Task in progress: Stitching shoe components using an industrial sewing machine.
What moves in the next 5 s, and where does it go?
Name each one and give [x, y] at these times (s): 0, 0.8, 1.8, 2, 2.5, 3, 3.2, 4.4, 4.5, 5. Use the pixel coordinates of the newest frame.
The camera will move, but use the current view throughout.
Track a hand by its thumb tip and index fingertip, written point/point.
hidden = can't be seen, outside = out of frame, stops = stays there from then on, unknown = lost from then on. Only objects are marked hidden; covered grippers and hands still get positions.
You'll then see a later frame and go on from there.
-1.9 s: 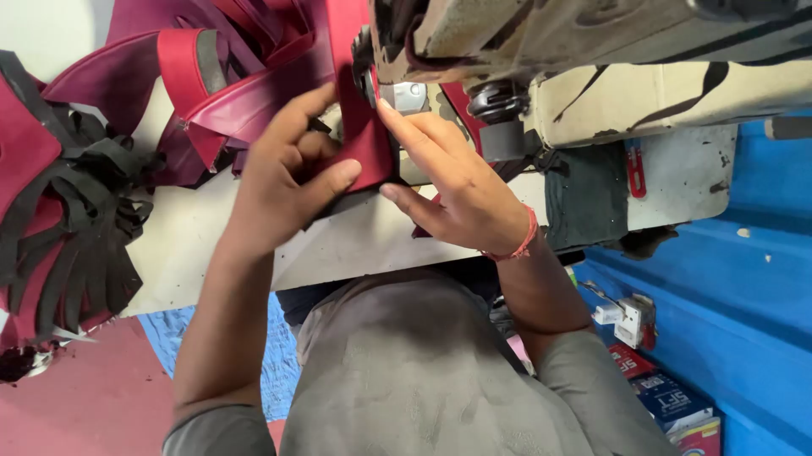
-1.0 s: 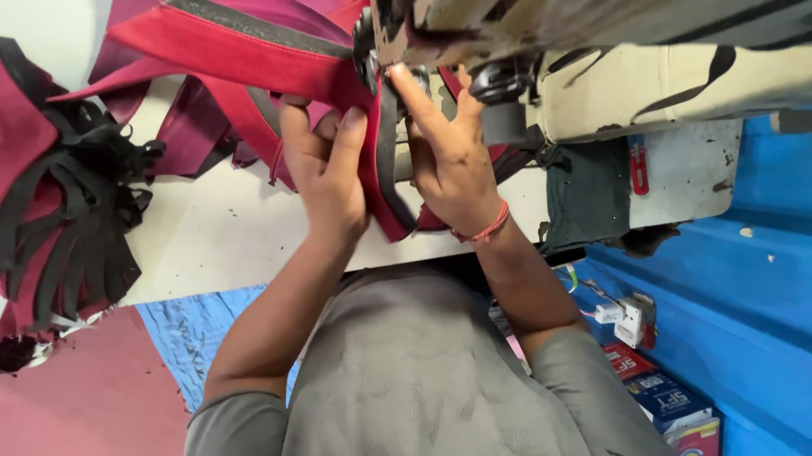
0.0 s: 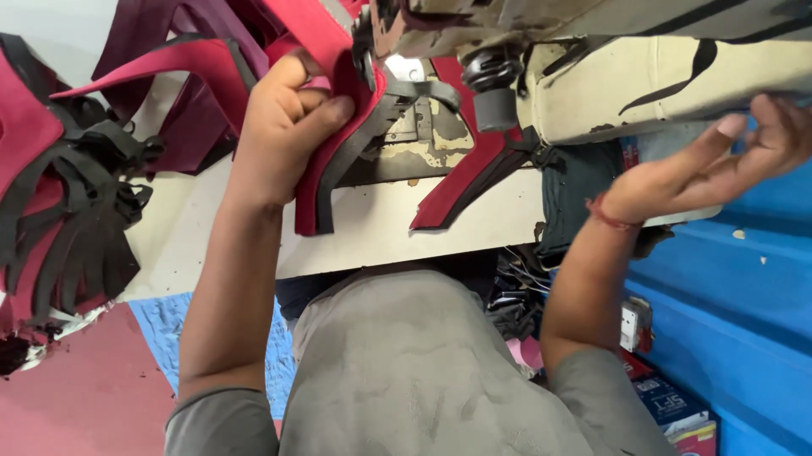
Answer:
red shoe upper with black trim: [349, 86] [346, 83] [350, 55] [350, 55] [350, 55] [350, 55] hidden hidden hidden hidden
red shoe upper with black trim: [480, 165] [480, 165] [459, 191] [460, 199] [388, 178] [380, 182] [375, 181] [339, 99] [346, 93] [352, 92]
left hand: [345, 108]/[343, 74] [361, 146]/[337, 104] [342, 109]/[311, 50] [383, 184]/[360, 145] [379, 157]/[369, 117] [354, 115]/[325, 61] [350, 124]/[313, 64] [339, 107]/[341, 50] [348, 124]/[335, 67] [349, 109]/[323, 68]
right hand: [735, 129]/[751, 105] [390, 152]/[381, 95] [476, 130]/[470, 99] [492, 138]/[499, 107] [404, 201]/[403, 176] [391, 151]/[388, 100] [390, 154]/[384, 102] [405, 145]/[391, 108] [411, 156]/[401, 119] [417, 197]/[410, 170]

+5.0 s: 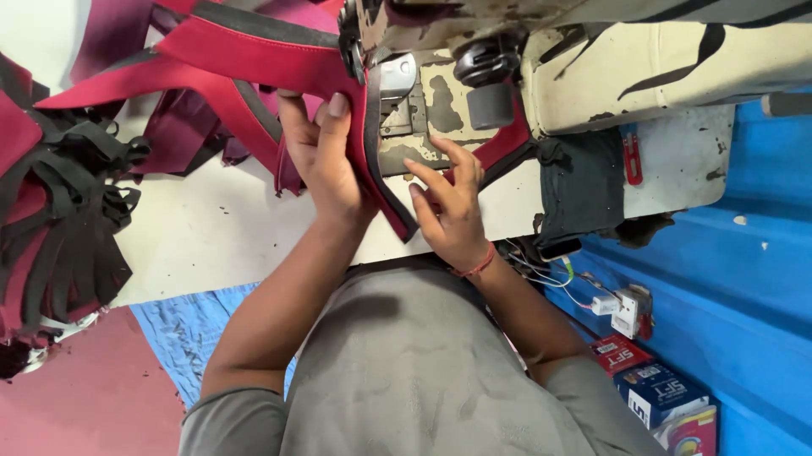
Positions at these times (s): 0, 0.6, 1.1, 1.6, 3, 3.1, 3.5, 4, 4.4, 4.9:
red shoe upper with black trim: [345, 82] [333, 75] [341, 85] [335, 83] [331, 43] [326, 47] [335, 41] stops
red shoe upper with black trim: [505, 146] [505, 146] [505, 146] [505, 146] [505, 146] [505, 146] [505, 146] [479, 180] [519, 161] [366, 167]
loose pile of purple and red shoe uppers: [190, 91] [190, 91] [190, 91] [190, 91] [190, 91] [190, 91] [191, 62] [205, 38] [199, 66] [199, 66]
left hand: [343, 100]/[314, 57] [335, 87]/[311, 18] [340, 100]/[332, 42] [351, 103]/[329, 76] [325, 70]/[322, 14] [318, 91]/[308, 41] [288, 136]/[266, 68] [234, 112]/[259, 47] [376, 187]/[377, 163] [355, 151]/[320, 80]
right hand: [416, 190]/[408, 162] [725, 114]/[791, 94] [706, 117]/[782, 98] [411, 180]/[418, 125] [415, 211]/[413, 188] [415, 212]/[412, 189] [416, 208]/[415, 188] [489, 107]/[502, 81] [510, 149]/[524, 130] [405, 162]/[404, 112]

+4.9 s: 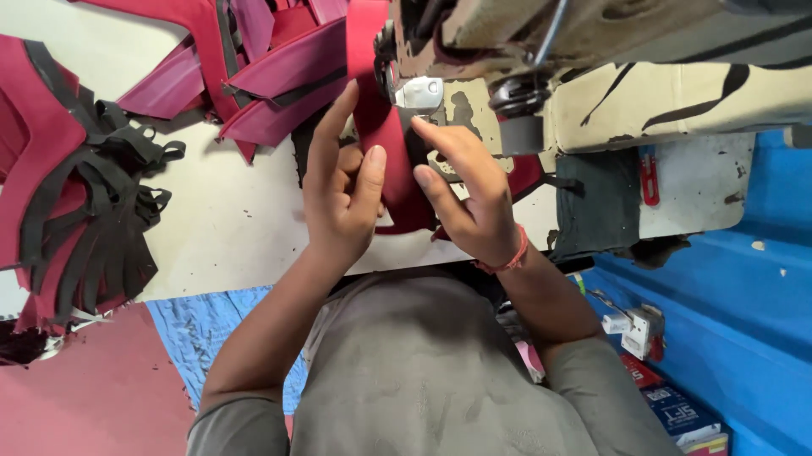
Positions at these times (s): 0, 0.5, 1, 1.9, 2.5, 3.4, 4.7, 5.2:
red shoe upper with black trim: [396, 171] [390, 174] [378, 141] [363, 98] [365, 90] [360, 92] [360, 56] [360, 56]
red shoe upper with black trim: [524, 175] [524, 175] [524, 175] [524, 175] [524, 175] [524, 175] [497, 200] [398, 183]
left hand: [375, 155]/[345, 87] [371, 139]/[329, 67] [371, 182]/[354, 106] [377, 119]/[373, 89] [364, 106]/[340, 94] [375, 111]/[355, 81] [360, 125]/[333, 70] [379, 147]/[347, 86]
right hand: [423, 168]/[425, 120] [406, 153]/[404, 101] [398, 173]/[402, 98] [432, 138]/[411, 101] [734, 139]/[800, 127] [408, 169]/[416, 109] [512, 135]/[525, 113] [417, 166]/[416, 128]

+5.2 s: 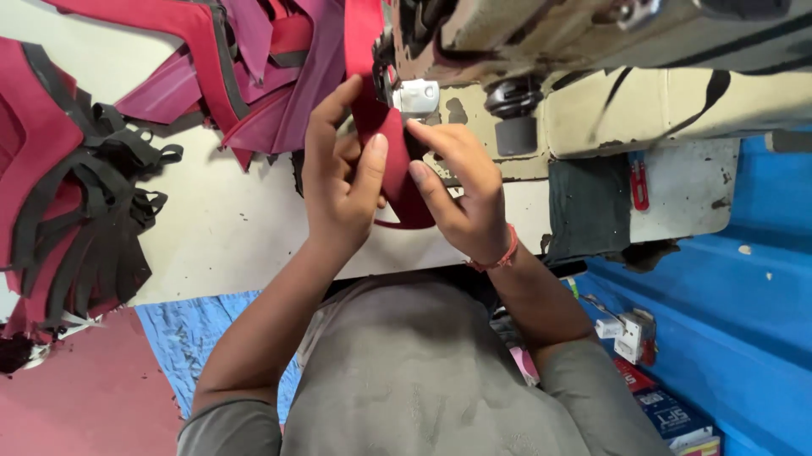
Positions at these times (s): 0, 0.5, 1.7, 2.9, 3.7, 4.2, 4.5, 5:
red shoe upper with black trim: [400, 177] [383, 158] [365, 94] [360, 86] [371, 116] [372, 115] [364, 92] [371, 111]
left hand: [379, 144]/[348, 83] [362, 136]/[334, 83] [373, 125]/[360, 76] [362, 106]/[366, 74] [378, 155]/[352, 108] [377, 177]/[353, 129] [365, 128]/[349, 74] outside
right hand: [418, 163]/[416, 125] [407, 151]/[400, 100] [426, 141]/[406, 101] [743, 135]/[798, 119] [405, 147]/[399, 97] [409, 153]/[400, 105] [400, 192]/[413, 137] [445, 230]/[445, 212]

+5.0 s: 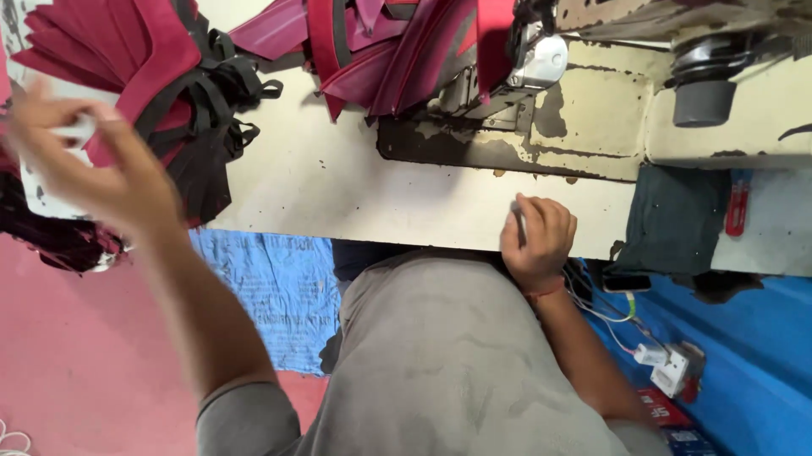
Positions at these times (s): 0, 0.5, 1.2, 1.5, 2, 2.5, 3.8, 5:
stack of red shoe uppers with black loops: [159, 101] [157, 93] [167, 111] [172, 115] [199, 144] [429, 209] [579, 141] [574, 156]
left hand: [98, 104]/[83, 111] [143, 152]/[121, 143] [181, 153]/[131, 132] [194, 154]/[143, 141] [218, 185]/[177, 132] [408, 319]/[419, 283] [537, 193]/[554, 136] [544, 185]/[537, 141]
right hand: [513, 215]/[519, 196] [513, 216]/[514, 202] [513, 218]/[515, 205] [514, 221]/[516, 207] [471, 225]/[475, 207] [464, 276]/[448, 248] [568, 194]/[585, 179] [505, 252]/[515, 253]

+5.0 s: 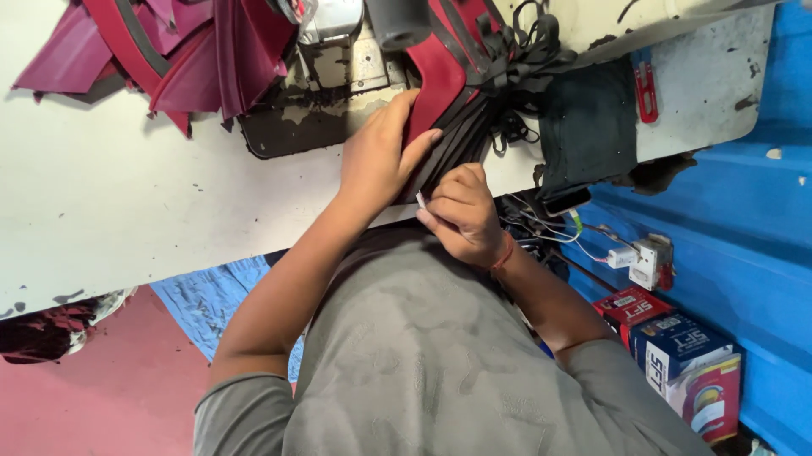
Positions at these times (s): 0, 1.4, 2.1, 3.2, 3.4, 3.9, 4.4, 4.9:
stack of red shoe uppers with black loops: [450, 95] [394, 89] stops
red shoe upper with black trim: hidden [344, 103] [332, 112] [273, 20] [274, 22] [281, 21] [279, 10] [280, 21]
left hand: [437, 134]/[415, 90] [332, 112]/[256, 36] [316, 86]/[249, 10] [264, 21]/outside [278, 46]/outside [300, 49]/[267, 16] [294, 36]/[264, 15] [297, 52]/outside
right hand: [420, 215]/[429, 214] [375, 124]/[365, 65] [345, 86]/[321, 19] [360, 71]/[319, 26] [368, 66]/[326, 19] [379, 78]/outside [747, 20]/outside [708, 29]/outside

